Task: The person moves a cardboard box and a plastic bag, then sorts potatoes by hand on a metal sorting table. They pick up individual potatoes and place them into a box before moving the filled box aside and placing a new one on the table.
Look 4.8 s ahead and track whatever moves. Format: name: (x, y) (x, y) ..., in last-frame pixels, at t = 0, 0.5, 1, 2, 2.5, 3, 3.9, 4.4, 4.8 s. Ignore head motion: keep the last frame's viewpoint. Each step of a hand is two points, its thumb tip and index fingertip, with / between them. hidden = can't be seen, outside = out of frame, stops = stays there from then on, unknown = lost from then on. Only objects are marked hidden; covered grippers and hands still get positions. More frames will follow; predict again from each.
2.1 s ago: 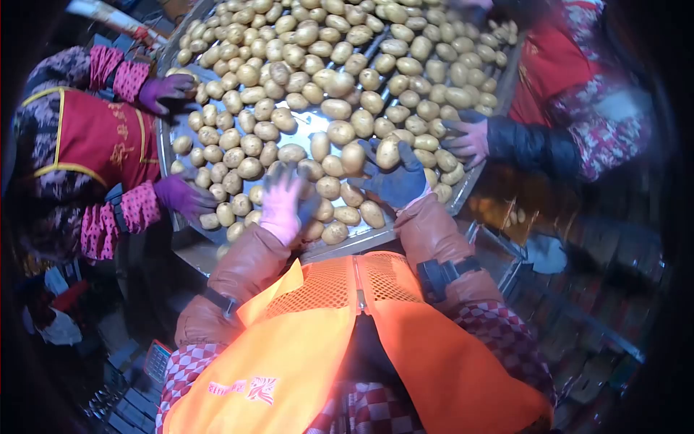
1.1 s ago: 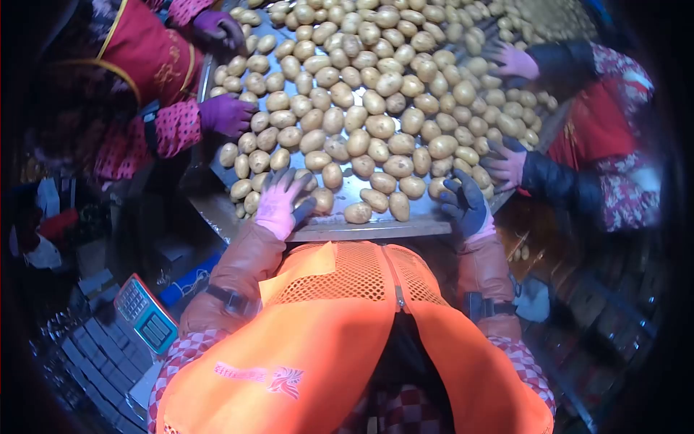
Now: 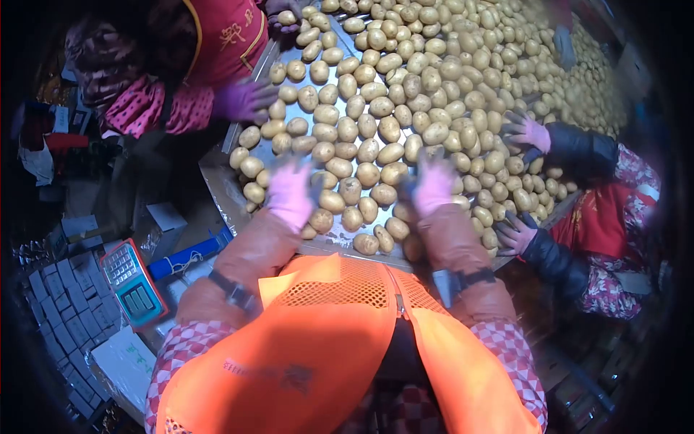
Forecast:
yellow potato: hidden hidden hidden hidden (437, 238) (522, 327) hidden hidden hidden
yellow potato: hidden hidden hidden hidden hidden hidden hidden (407, 189) (479, 259)
left hand: (321, 179)/(316, 161) (321, 172)/(317, 145) (310, 201)/(306, 176) (330, 192)/(343, 174) (387, 205)/(403, 181) (327, 204)/(327, 185) (321, 194)/(323, 182) (367, 179)/(372, 160) (354, 140)/(349, 113)
right hand: (408, 177)/(424, 150) (445, 193)/(467, 175) (449, 110)/(459, 98) (403, 198)/(411, 174) (452, 227)/(437, 217) (520, 328)/(517, 314) (424, 199)/(430, 191) (415, 201)/(403, 192) (492, 256)/(482, 249)

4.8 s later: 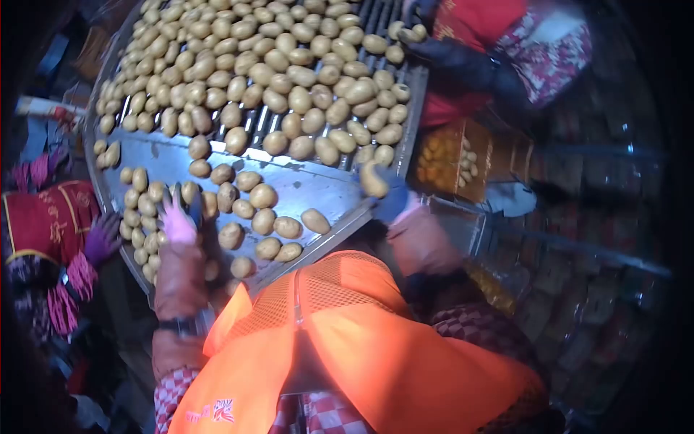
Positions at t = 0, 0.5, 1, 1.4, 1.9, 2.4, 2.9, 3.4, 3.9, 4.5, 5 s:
pair of yellow potatoes: hidden hidden hidden hidden hidden hidden hidden hidden (285, 188) (355, 227) hidden
left hand: (196, 198)/(175, 184) (259, 238)/(243, 216) (224, 280)/(203, 268) (213, 230)/(197, 209) (232, 281)/(222, 263) (170, 206)/(159, 185) (200, 251)/(190, 236) (232, 270)/(219, 253) (205, 218)/(194, 207) (238, 222)/(234, 198) (265, 230)/(257, 206)
right hand: (381, 167)/(368, 169) (350, 155)/(342, 149) (280, 155)/(273, 135) (236, 237)/(226, 225) (268, 226)/(260, 198) (203, 203)/(194, 195) (302, 126)/(301, 112) (276, 167)/(268, 150) (296, 212)/(289, 188) (354, 215)/(339, 205) (447, 223)/(435, 215)

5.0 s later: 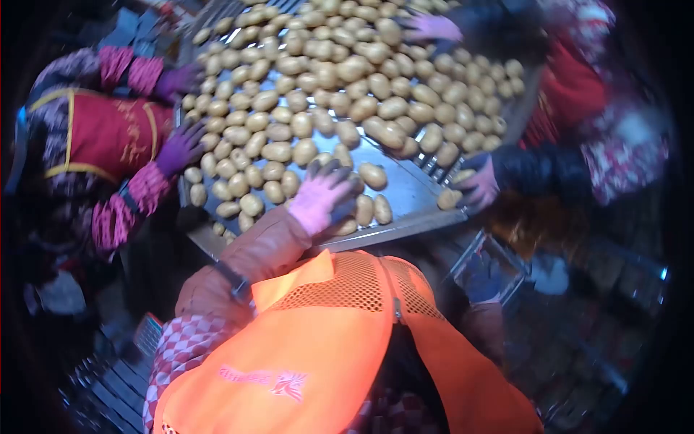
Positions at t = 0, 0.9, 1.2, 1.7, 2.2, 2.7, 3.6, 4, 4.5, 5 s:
yellow potato: hidden hidden hidden (354, 152) (374, 180) (534, 230) hidden hidden hidden hidden
left hand: (339, 202)/(342, 177) (250, 214)/(245, 198) (282, 168)/(282, 143) (275, 181)/(281, 160) (335, 182)/(328, 156) (331, 165)/(332, 139) (283, 218)/(271, 196) (281, 226)/(268, 206) (236, 264)/(223, 267) (242, 268)/(245, 268)
right hand: (489, 264)/(483, 253) (344, 192)/(326, 174) (398, 184)/(395, 172) (353, 173)/(348, 150) (365, 176)/(356, 173) (534, 237)/(524, 220) (318, 202)/(297, 184) (343, 191)/(326, 176) (327, 215)/(322, 202) (310, 271)/(309, 260)

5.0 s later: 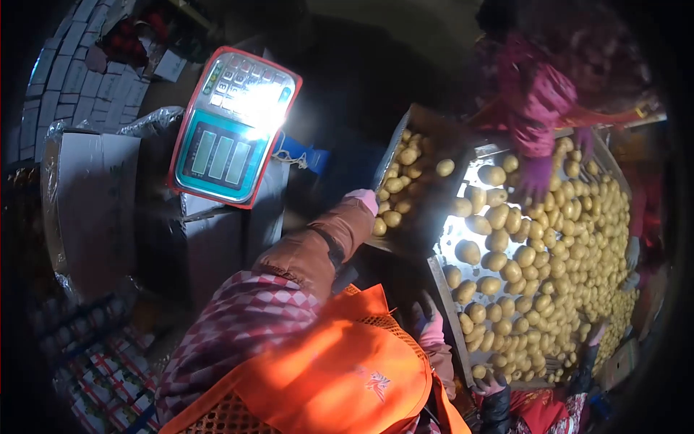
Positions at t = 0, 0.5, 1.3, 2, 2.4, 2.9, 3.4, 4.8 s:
left hand: (371, 203)/(367, 200) (346, 197)/(337, 189) (406, 192)/(419, 167) (379, 229)/(380, 208) (367, 232)/(380, 217) (362, 197)/(357, 175) (374, 213)/(378, 206) (369, 212)/(377, 199)
right hand: (415, 304)/(419, 295) (421, 281)/(428, 265) (433, 262)/(441, 242) (399, 294)/(398, 280) (409, 293)/(414, 290) (410, 287)/(414, 286) (397, 297)/(399, 295) (414, 287)/(408, 261)

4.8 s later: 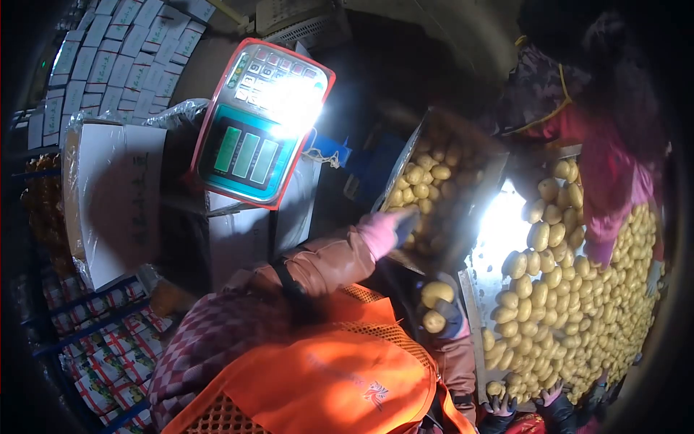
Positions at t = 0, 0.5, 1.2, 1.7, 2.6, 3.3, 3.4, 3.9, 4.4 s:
clear plastic liner bag: (439, 190) (439, 190) (424, 189) (415, 187) (447, 183) (440, 213) (442, 204) (423, 183) (423, 183)
pair of yellow potatoes: (436, 305) (502, 312) hidden hidden hidden hidden hidden hidden hidden
left hand: (408, 224)/(417, 212) (383, 189)/(387, 165) (385, 201)/(382, 201) (399, 247)/(411, 247) (411, 207)/(426, 193) (422, 272)/(429, 259) (428, 227)/(420, 203) (335, 289)/(336, 278) (255, 278)/(255, 263)
right hand: (445, 303)/(441, 276) (515, 301)/(512, 282) (484, 341)/(473, 322) (424, 282)/(426, 280) (448, 226)/(458, 211) (505, 231)/(524, 223) (502, 226)/(519, 215) (484, 250)/(496, 232) (593, 197)/(590, 177)

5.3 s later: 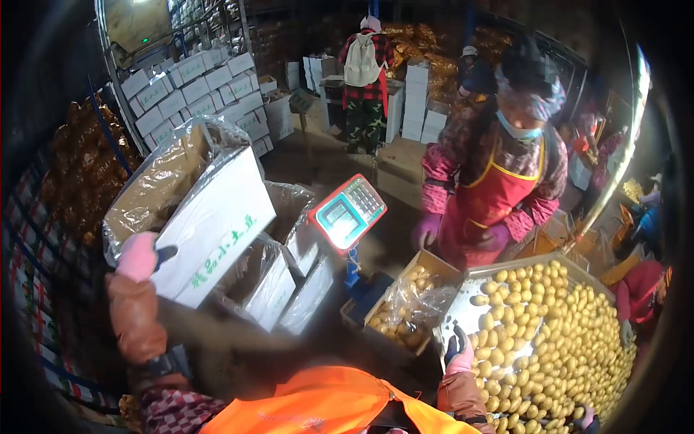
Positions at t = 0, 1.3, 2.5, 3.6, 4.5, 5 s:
empty white plastic-lined box with green lettering: (195, 212) (503, 376) (486, 395) (403, 319) (431, 314) (434, 308)
left hand: (173, 250)/(160, 247) (469, 315)/(479, 294) (506, 368)/(507, 356) (380, 302)/(379, 302) (417, 309)/(415, 308) (441, 304)/(442, 296)
right hand: (450, 338)/(455, 328) outside outside (450, 417)/(471, 403) (452, 417)/(473, 401) (456, 413)/(474, 400)

